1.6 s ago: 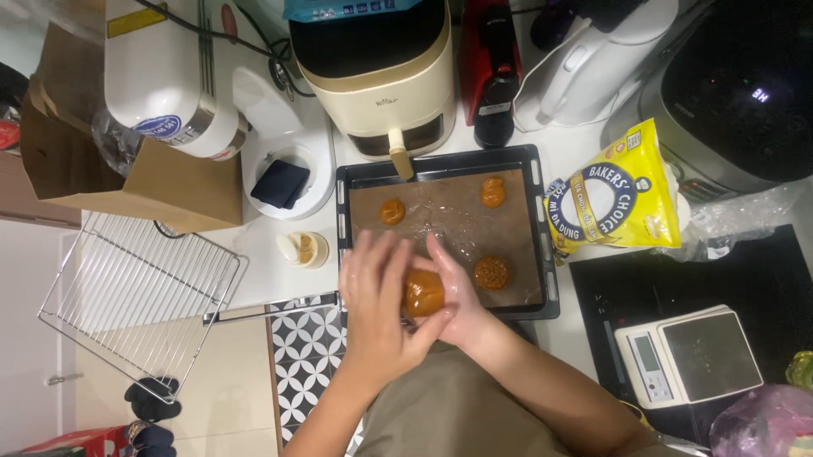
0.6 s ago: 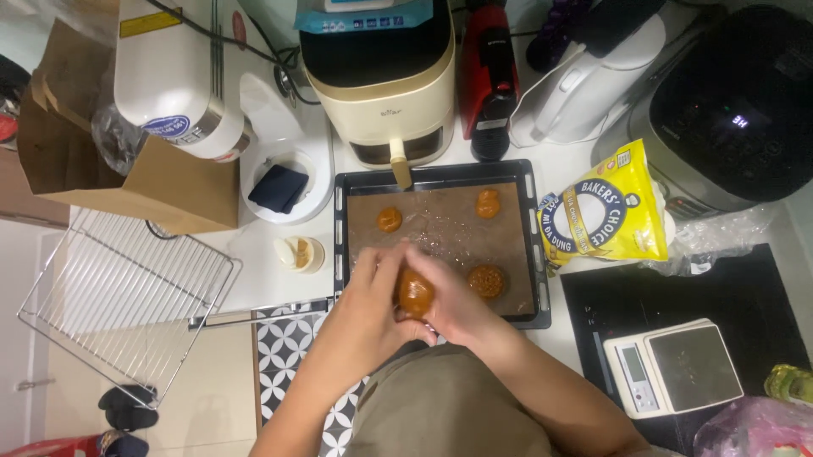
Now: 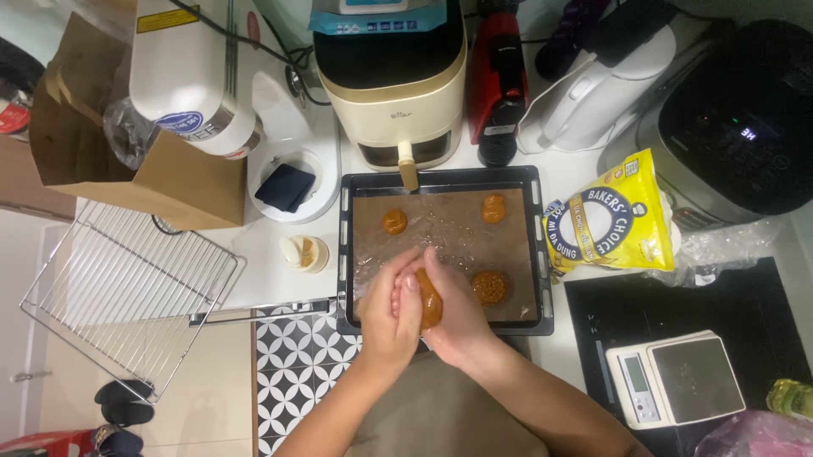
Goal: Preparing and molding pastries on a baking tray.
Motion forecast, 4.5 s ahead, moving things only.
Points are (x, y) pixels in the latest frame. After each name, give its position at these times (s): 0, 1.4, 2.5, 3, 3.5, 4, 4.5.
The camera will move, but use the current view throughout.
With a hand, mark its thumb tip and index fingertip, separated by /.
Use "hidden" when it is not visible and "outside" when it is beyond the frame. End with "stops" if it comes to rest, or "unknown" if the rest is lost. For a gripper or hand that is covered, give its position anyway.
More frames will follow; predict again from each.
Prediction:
large brown dough ball: (428, 300) (406, 304) (443, 285) (437, 268) (433, 255) stops
cream mooncake press mold: (306, 253) (306, 253) (306, 253) (283, 258) (356, 230) outside outside
left hand: (419, 284)/(408, 250) (438, 306)/(423, 272) (449, 303)/(421, 251) (277, 238)/(260, 242) (365, 216)/(367, 209) outside outside
right hand: (440, 251)/(408, 280) (458, 249)/(400, 292) (444, 252)/(425, 256) (390, 286)/(402, 254) (473, 338)/(475, 330) outside outside

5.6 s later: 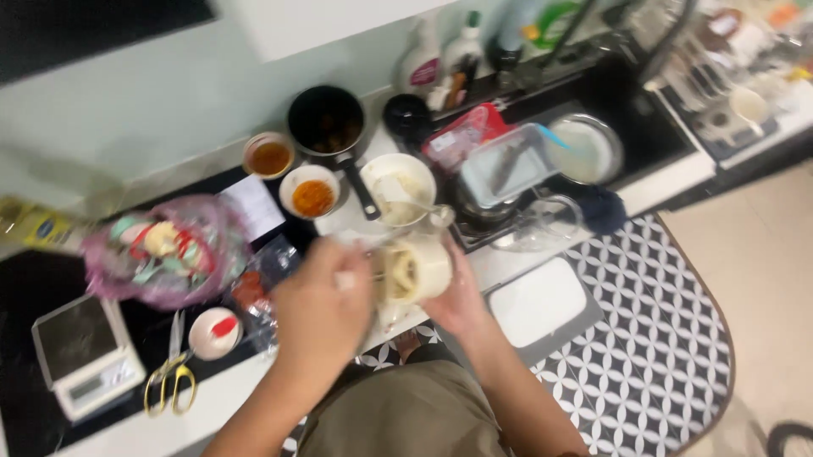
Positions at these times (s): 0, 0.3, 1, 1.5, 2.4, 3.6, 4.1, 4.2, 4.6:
cream mooncake press mold: (414, 269) (368, 266) (255, 340) (107, 455) outside outside outside outside outside
yellowish round stamp plate: (559, 219) (587, 200) hidden hidden hidden hidden hidden hidden hidden
left hand: (364, 249)/(351, 264) (280, 272)/(271, 294) (213, 386)/(210, 421) outside outside outside outside outside outside
right hand: (462, 231)/(429, 235) (620, 183)/(600, 185) unknown

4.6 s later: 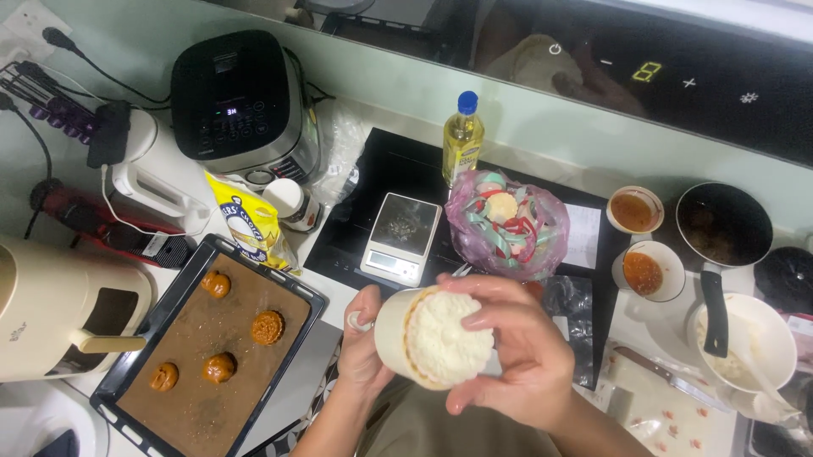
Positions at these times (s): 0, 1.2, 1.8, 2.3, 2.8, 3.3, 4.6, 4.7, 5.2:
cream mooncake press mold: (419, 335) (468, 273) (469, 275) (476, 268) (480, 280) (469, 298) (177, 395) stops
oil bottle with blue cap: (462, 142) (462, 142) (462, 142) (462, 142) (462, 142) (462, 142) (449, 145) (451, 145) (421, 152)
left hand: (387, 319)/(368, 323) (442, 326)/(411, 348) (440, 320)/(432, 308) (452, 323)/(445, 315) (442, 316)/(438, 307) (453, 342)/(450, 335) (284, 259)/(265, 255) (348, 219)/(331, 205) (447, 176)/(409, 128)
right hand: (450, 412)/(469, 322) (471, 292)/(482, 259) (481, 257)/(454, 250) (487, 252)/(469, 244) (490, 271)/(472, 265) (474, 280)/(460, 281) (456, 111)/(461, 108) (457, 111)/(463, 112) (426, 137)/(436, 128)

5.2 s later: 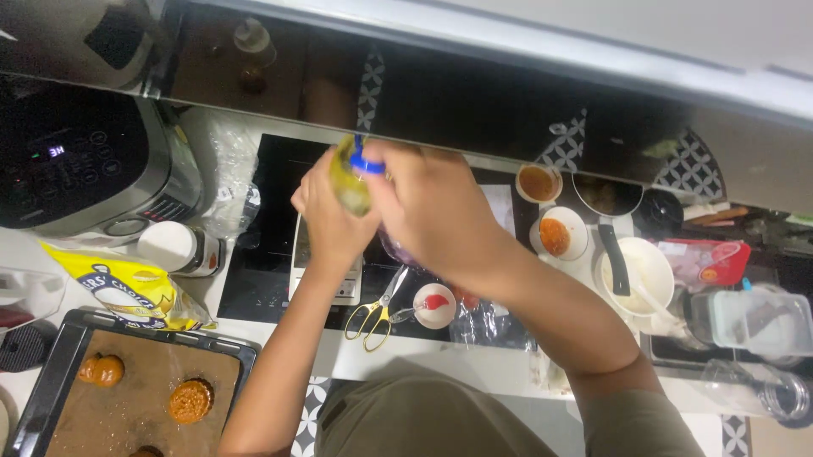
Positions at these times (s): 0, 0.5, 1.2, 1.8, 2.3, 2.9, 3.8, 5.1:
cream mooncake press mold: outside outside outside outside outside outside outside (518, 318)
oil bottle with blue cap: (352, 178) (385, 362) (400, 360) (407, 357) (412, 356) (343, 295) (317, 195) (346, 178)
left hand: (386, 197)/(330, 152) (395, 382)/(368, 346) (403, 394)/(379, 362) (411, 390)/(386, 360) (412, 389)/(387, 351) (360, 359)/(294, 341) outside (434, 320)/(428, 315)
right hand: (367, 178)/(375, 163) (416, 371)/(419, 350) (429, 369)/(428, 323) (434, 360)/(434, 315) (438, 351)/(438, 321) (332, 209)/(342, 192) (317, 119)/(330, 113) (550, 324)/(530, 288)

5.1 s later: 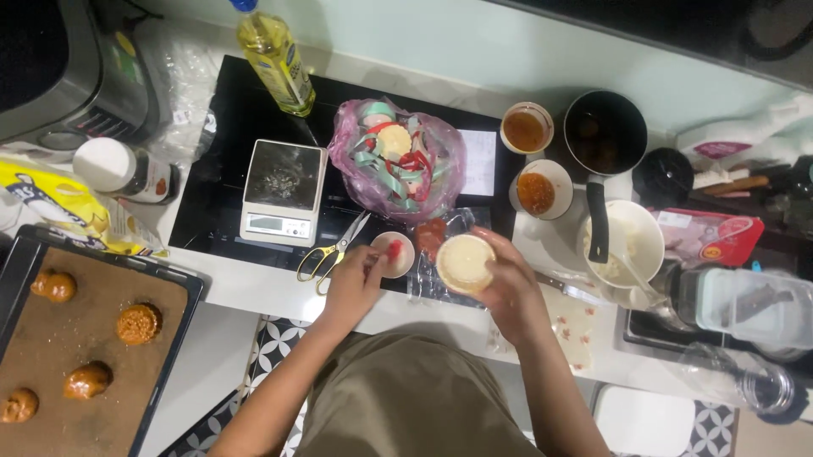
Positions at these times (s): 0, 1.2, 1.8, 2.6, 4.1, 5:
cream mooncake press mold: (465, 264) (469, 304) (495, 332) (497, 334) (476, 319) (474, 275)
white scalloped stamp plate: (465, 263) (455, 284) (469, 312) (467, 318) hidden (470, 265)
red silicone pastry brush: (391, 251) (446, 267) (463, 301) (464, 304) (474, 315) (388, 262)
left hand: (381, 258)/(377, 253) (451, 340)/(459, 298) (464, 370)/(474, 338) (465, 385)/(466, 361) (481, 355)/(475, 328) (356, 255)/(363, 258)
right hand: (489, 266)/(477, 231) (500, 273)/(454, 243) (498, 269)/(444, 272) (489, 264)/(441, 278) (486, 265)/(450, 264) (494, 248)/(475, 235)

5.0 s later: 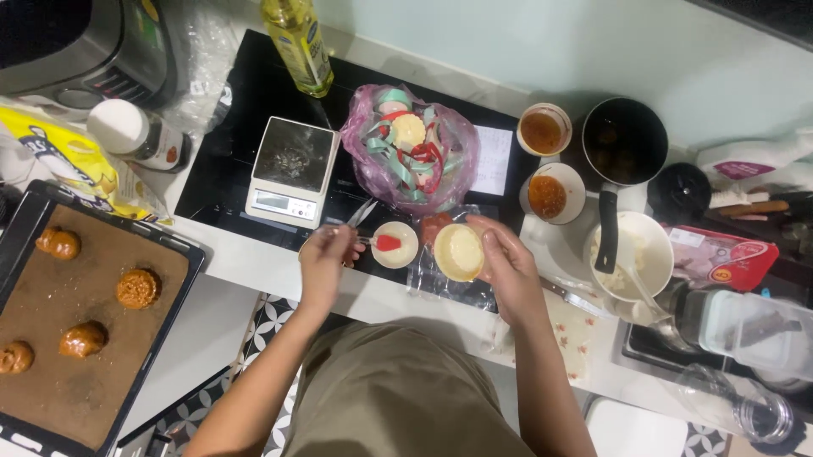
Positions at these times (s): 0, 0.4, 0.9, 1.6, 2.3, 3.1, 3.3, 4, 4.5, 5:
large brown dough ball: (84, 339) (84, 339) (84, 339) (84, 339) (84, 339) (84, 339) (84, 339) (84, 339) (84, 339) (67, 372)
cream mooncake press mold: (460, 251) (444, 245) (454, 256) (452, 260) (457, 274) (481, 242) (478, 238) (395, 270) outside outside
white scalloped stamp plate: (464, 250) (444, 243) (454, 256) (452, 260) (458, 275) (485, 239) (473, 235) hidden hidden outside
red silicone pastry brush: (384, 242) (436, 242) (448, 256) (445, 252) (458, 278) (390, 230) (387, 235) (341, 297) (297, 357) hidden
left hand: (350, 230)/(357, 234) (429, 296)/(432, 261) (435, 327)/(449, 287) (438, 338)/(445, 303) (442, 306)/(443, 288) (366, 222)/(365, 224) (368, 223)/(368, 227) (283, 259)/(301, 241) outside outside
right hand: (490, 234)/(472, 220) (484, 245)/(473, 215) (499, 246)/(476, 218) (498, 242)/(470, 221) (500, 246)/(460, 229) (521, 230)/(501, 207) (489, 252)/(494, 208) (411, 281)/(380, 229) (88, 412)/(88, 440) (22, 400)/(40, 400)

